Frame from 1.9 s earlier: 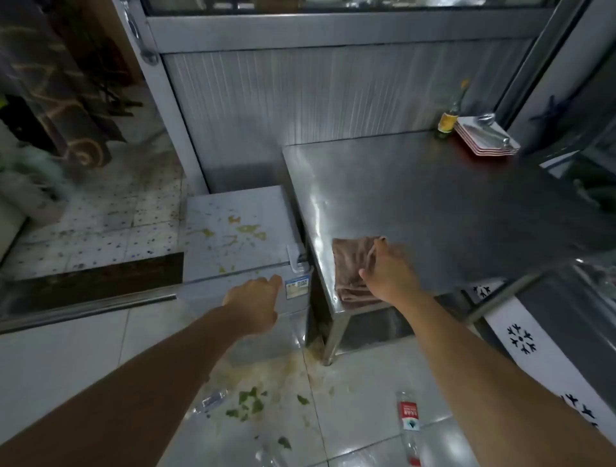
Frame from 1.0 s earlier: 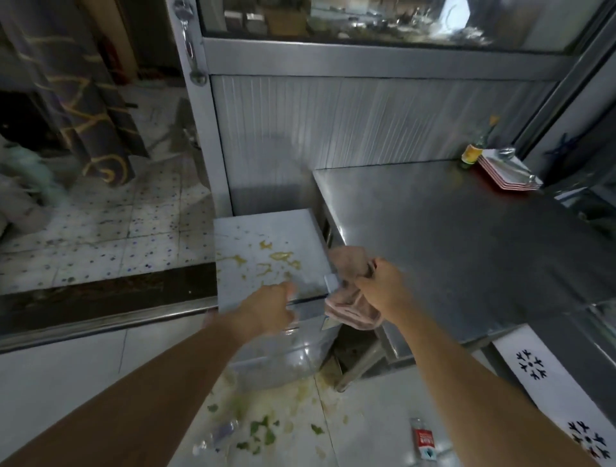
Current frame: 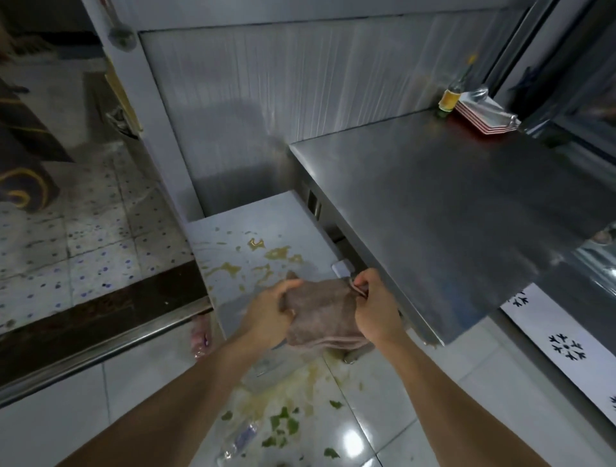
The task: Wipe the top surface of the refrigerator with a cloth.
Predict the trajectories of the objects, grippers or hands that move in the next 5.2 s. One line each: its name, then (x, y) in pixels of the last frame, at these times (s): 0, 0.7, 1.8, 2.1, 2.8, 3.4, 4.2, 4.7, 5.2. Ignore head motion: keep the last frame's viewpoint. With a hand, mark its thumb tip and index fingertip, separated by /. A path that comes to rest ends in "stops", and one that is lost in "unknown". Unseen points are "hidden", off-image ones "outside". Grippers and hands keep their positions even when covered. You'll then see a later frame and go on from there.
brown cleaning cloth: (324, 313) (317, 283) (297, 304) (259, 329) (246, 330) (218, 266) (278, 280) (273, 239) (253, 237)
left hand: (287, 311)/(305, 280) (273, 294)/(281, 269) (230, 317)/(250, 293) (218, 320)/(234, 296) (207, 315)/(222, 290) (178, 296)/(192, 269) (226, 281)/(231, 262) (227, 266)/(224, 243) (232, 265)/(219, 235)
right hand: (364, 297)/(355, 284) (317, 276)/(322, 256) (294, 297)/(311, 274) (260, 325)/(272, 298) (232, 334)/(260, 305) (199, 271)/(209, 242) (268, 275)/(286, 256) (264, 233)/(274, 213) (245, 230)/(250, 210)

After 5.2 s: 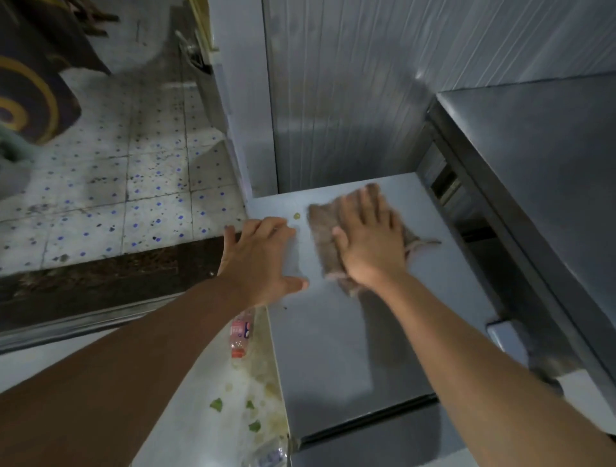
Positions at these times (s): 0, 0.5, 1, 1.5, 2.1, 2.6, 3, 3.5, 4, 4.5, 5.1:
brown cleaning cloth: (346, 236) (401, 199) (269, 224) (284, 322) (327, 271) (424, 253) (381, 287) (329, 338) (329, 336) (319, 299) (298, 290)
left hand: (308, 281)/(295, 224) (260, 230)/(269, 201) (218, 228)/(225, 199) (232, 243)/(245, 215) (270, 253)/(280, 220) (317, 259)/(327, 225) (301, 312)/(303, 268) (274, 318)/(273, 290) (265, 340)/(267, 308) (278, 280)/(299, 288) (282, 260)/(302, 229)
right hand: (336, 224)/(348, 190) (396, 182)/(407, 168) (244, 217)/(252, 193) (262, 323)/(267, 271) (309, 268)/(322, 226) (418, 241)/(437, 211) (365, 276)/(383, 240) (362, 304)/(396, 275) (348, 318)/(380, 297) (344, 277)/(352, 265) (339, 334)/(365, 245)

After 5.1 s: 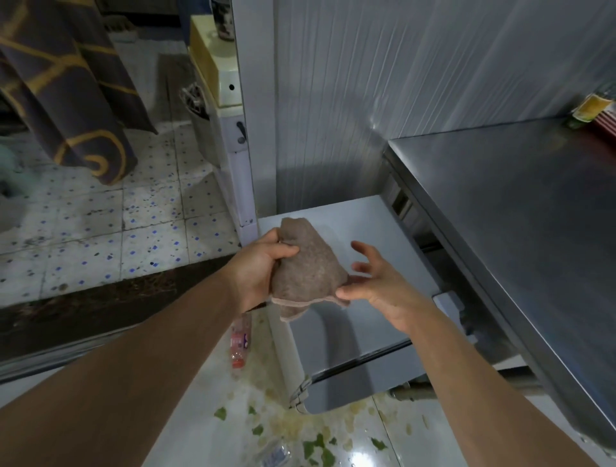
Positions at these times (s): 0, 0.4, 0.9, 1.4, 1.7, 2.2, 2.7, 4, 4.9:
brown cleaning cloth: (306, 270) (305, 264) (329, 281) (316, 286) (292, 246) (305, 282) (361, 210) (379, 274) (422, 276)
left hand: (298, 249)/(308, 230) (283, 238)/(286, 218) (307, 266)/(293, 262) (257, 266)/(260, 239) (250, 253)/(253, 231) (246, 256)/(249, 231) (278, 247)/(286, 229) (271, 289)/(280, 260) (303, 318)/(321, 294)
right hand: (333, 295)/(346, 242) (338, 272)/(350, 227) (343, 273)/(350, 274) (293, 304)/(283, 276) (264, 247)/(265, 224) (290, 291)/(284, 264) (346, 208)/(347, 193) (362, 273)/(370, 248) (386, 276)/(422, 254)

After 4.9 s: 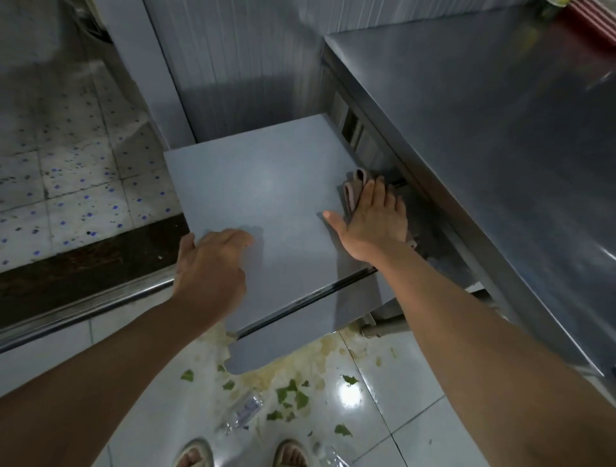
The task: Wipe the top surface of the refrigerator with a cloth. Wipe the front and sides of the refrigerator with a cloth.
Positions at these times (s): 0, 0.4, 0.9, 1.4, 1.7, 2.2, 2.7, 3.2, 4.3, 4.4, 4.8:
brown cleaning cloth: (371, 204) (391, 269) (357, 261) (299, 306) (358, 268) (386, 266) (306, 305) (390, 286) (260, 361) (258, 361) (260, 356)
left hand: (226, 269)/(247, 238) (236, 281)/(250, 258) (215, 316)/(232, 281) (190, 354)/(199, 308) (213, 376)/(236, 331) (266, 356)/(275, 340) (247, 384)/(241, 351) (242, 392)/(247, 368) (218, 411)/(207, 413) (221, 412)/(211, 413) (227, 411)/(222, 409)
right hand: (327, 208)/(371, 179) (361, 304)/(393, 251) (322, 285)/(349, 230) (282, 337)/(296, 273) (323, 282)/(366, 245) (388, 294)/(389, 248) (303, 334)/(292, 298) (391, 300)/(388, 262) (254, 379)/(218, 367) (257, 375)/(224, 368) (278, 357)/(245, 369)

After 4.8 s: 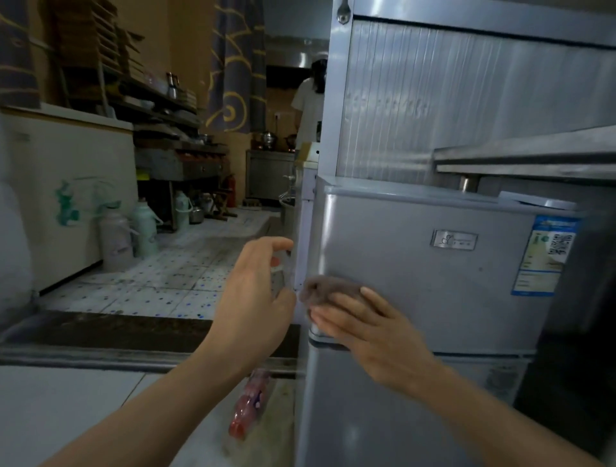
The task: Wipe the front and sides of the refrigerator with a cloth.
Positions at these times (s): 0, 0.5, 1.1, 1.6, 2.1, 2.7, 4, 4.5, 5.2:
brown cleaning cloth: (337, 299) (464, 213) (540, 238) (529, 316) (441, 296) (392, 325) (424, 357) (502, 367) (331, 336)
left hand: (289, 284)/(297, 238) (340, 237)/(356, 179) (369, 228)/(369, 189) (364, 238)/(369, 187) (347, 304)/(358, 250) (328, 319)/(340, 263) (310, 379)/(321, 316) (315, 383)/(322, 326) (265, 387)/(274, 333)
right hand: (356, 331)/(314, 303) (448, 251)/(449, 208) (516, 250)/(542, 209) (518, 324)/(552, 294) (418, 328)/(418, 286) (393, 359)/(369, 324) (408, 363)/(423, 333) (494, 361)/(511, 342) (305, 348)/(298, 324)

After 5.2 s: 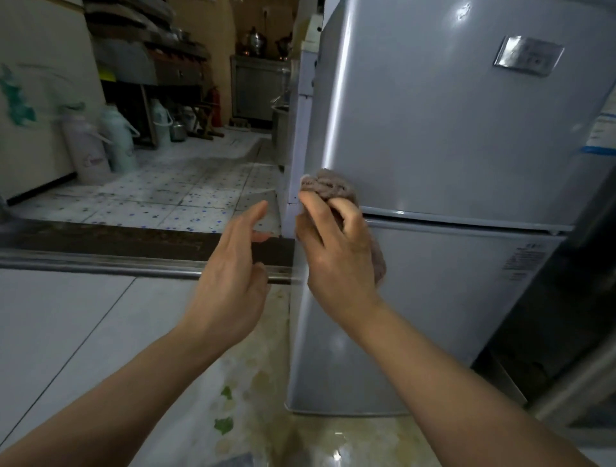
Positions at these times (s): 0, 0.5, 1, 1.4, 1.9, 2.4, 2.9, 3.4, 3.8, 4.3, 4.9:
brown cleaning cloth: (339, 210) (325, 280) (374, 305) (422, 291) (485, 287) (524, 272) (468, 340) (440, 342) (454, 290) (381, 274) (332, 253)
left hand: (260, 263)/(269, 200) (264, 299)/(280, 241) (326, 276)/(308, 235) (324, 273)/(304, 238) (321, 275)/(306, 243) (320, 287)/(303, 258) (320, 287)/(304, 267) (317, 303)/(301, 281) (319, 304)/(304, 284) (297, 323)/(301, 302) (258, 331)/(263, 300)
right hand: (308, 221)/(298, 201) (335, 300)/(308, 282) (367, 313)/(358, 302) (400, 304)/(416, 276) (459, 286)/(504, 265) (527, 264)/(572, 240) (483, 334)/(512, 320) (415, 352)/(447, 323) (433, 291)/(458, 272) (374, 287)/(367, 270) (327, 270)/(315, 256)

